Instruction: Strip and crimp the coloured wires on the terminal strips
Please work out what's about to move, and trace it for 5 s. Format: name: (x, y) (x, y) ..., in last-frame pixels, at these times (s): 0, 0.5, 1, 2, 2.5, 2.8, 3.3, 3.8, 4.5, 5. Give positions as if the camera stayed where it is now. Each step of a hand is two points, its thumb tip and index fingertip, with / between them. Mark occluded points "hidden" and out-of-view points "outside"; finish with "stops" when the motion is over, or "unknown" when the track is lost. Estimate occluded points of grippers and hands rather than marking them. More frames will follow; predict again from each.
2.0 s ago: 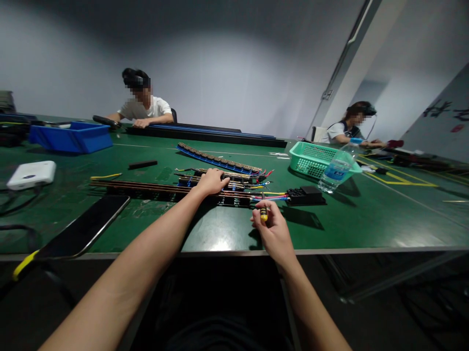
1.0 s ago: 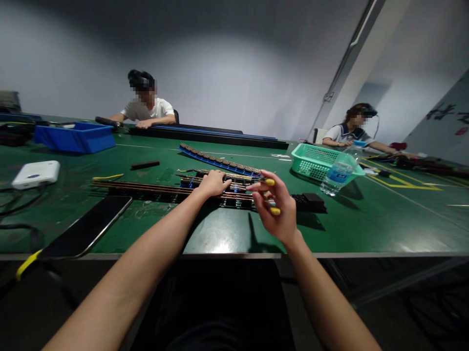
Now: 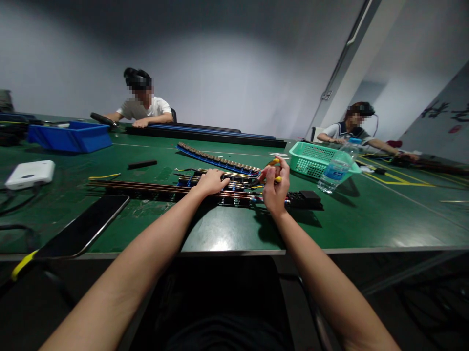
yellow-handled pliers: (269, 175) (236, 197) (282, 169) (267, 172) (273, 212) (280, 220) (259, 214) (261, 217) (266, 225) (270, 169)
right hand: (270, 168)/(273, 154) (231, 195)/(225, 185) (284, 163)/(294, 153) (259, 170)/(261, 161) (267, 223)/(284, 202) (281, 231)/(296, 214) (253, 228)/(240, 215) (248, 225)/(255, 217) (247, 229)/(255, 217) (265, 165)/(268, 152)

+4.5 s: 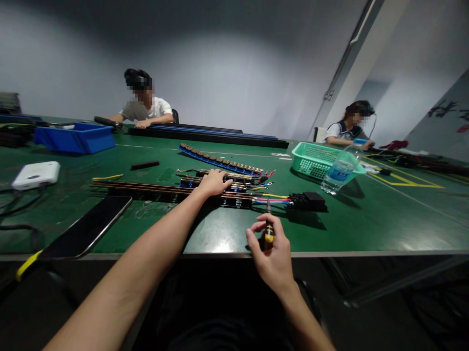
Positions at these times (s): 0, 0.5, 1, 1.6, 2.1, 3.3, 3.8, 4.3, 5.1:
yellow-handled pliers: (269, 227) (273, 170) (270, 171) (251, 183) (283, 169) (284, 178) (288, 220) (261, 216) (271, 216)
right hand: (249, 231)/(257, 219) (268, 166)/(271, 153) (271, 163)/(271, 156) (248, 179)/(246, 172) (291, 159)/(293, 156) (284, 175)/(290, 164) (302, 226)/(309, 212) (254, 233)/(241, 221) (276, 198)/(272, 209)

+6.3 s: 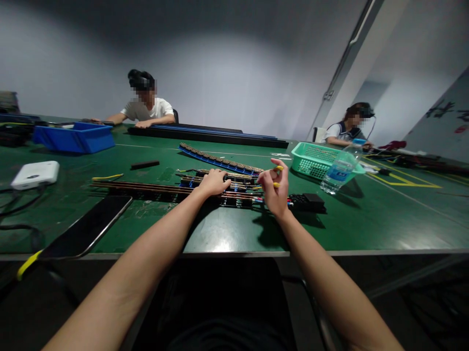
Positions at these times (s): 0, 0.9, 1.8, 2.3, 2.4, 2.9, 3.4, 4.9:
yellow-handled pliers: (273, 178) (247, 199) (280, 169) (281, 170) (279, 169) (256, 184) (271, 174) (279, 210)
right hand: (265, 174)/(270, 160) (243, 200)/(234, 190) (281, 162)/(282, 156) (279, 166)/(283, 159) (275, 167)/(279, 159) (250, 185)/(245, 182) (265, 173)/(268, 162) (272, 215)/(280, 191)

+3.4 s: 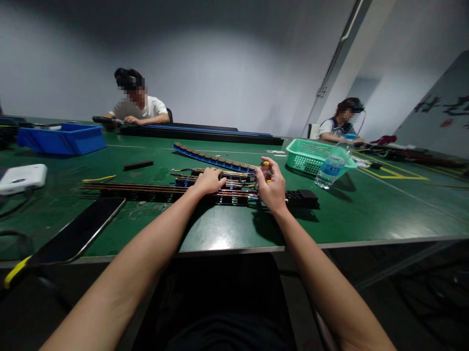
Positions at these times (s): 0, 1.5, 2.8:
yellow-handled pliers: (265, 171) (273, 206) (269, 212)
right hand: (259, 170)/(262, 159) (266, 211)/(274, 188) (272, 193)/(268, 206)

